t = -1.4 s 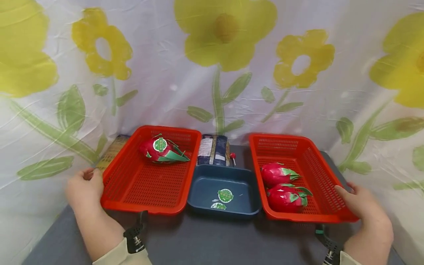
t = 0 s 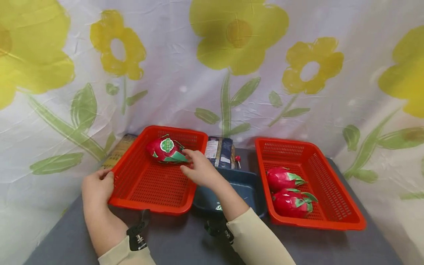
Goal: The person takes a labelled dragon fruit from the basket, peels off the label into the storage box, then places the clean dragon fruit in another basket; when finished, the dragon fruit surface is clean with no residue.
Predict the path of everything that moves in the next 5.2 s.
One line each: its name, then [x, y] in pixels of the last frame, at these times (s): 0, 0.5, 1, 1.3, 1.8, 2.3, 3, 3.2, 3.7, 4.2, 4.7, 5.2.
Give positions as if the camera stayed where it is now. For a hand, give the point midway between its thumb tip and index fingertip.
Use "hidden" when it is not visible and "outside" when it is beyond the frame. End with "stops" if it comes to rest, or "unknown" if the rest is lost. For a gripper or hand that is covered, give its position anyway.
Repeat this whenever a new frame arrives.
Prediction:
red dragon fruit with long green leaves: [166, 150] [165, 148] [168, 151] [169, 153] [170, 152] [166, 155] [188, 160] [199, 179] [212, 237] [214, 235] [217, 231] [218, 230]
round green and white label: [167, 145] [168, 144] [166, 146] [166, 147] [167, 142] [164, 143] [188, 142] [202, 161] [214, 220] [210, 221] [217, 221] [217, 219]
left hand: [109, 172] [110, 170] [110, 169] [110, 168] [110, 168] [111, 168] [111, 168] [111, 168] [111, 168] [110, 168] [138, 141] [201, 201]
right hand: [179, 158] [174, 156] [174, 168] [175, 171] [169, 164] [169, 163] [202, 175] [219, 195] [234, 252] [233, 243] [237, 242] [236, 235]

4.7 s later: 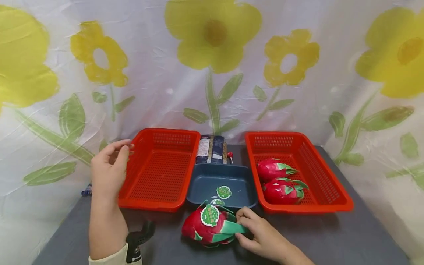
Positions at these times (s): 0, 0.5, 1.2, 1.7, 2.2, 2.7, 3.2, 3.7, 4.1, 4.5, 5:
round green and white label: [210, 216] [210, 214] [213, 218] [213, 216] [210, 215] [217, 189] [229, 193] [230, 201] [231, 201] stops
left hand: [126, 144] [192, 197] [206, 220] [206, 220] [205, 219] [205, 221] stops
right hand: [231, 234] [229, 228] [226, 218] [205, 202] [204, 208] [211, 184] [223, 191] [229, 198] [229, 196] [226, 199] [231, 179]

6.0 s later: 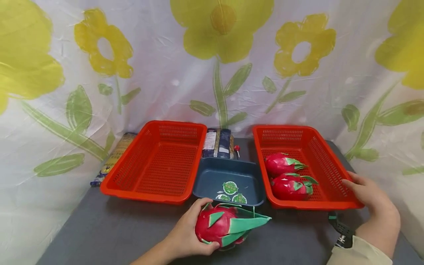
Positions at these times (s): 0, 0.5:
red dragon fruit with long green leaves: [223, 226] [241, 170]
left hand: [213, 219] [229, 171]

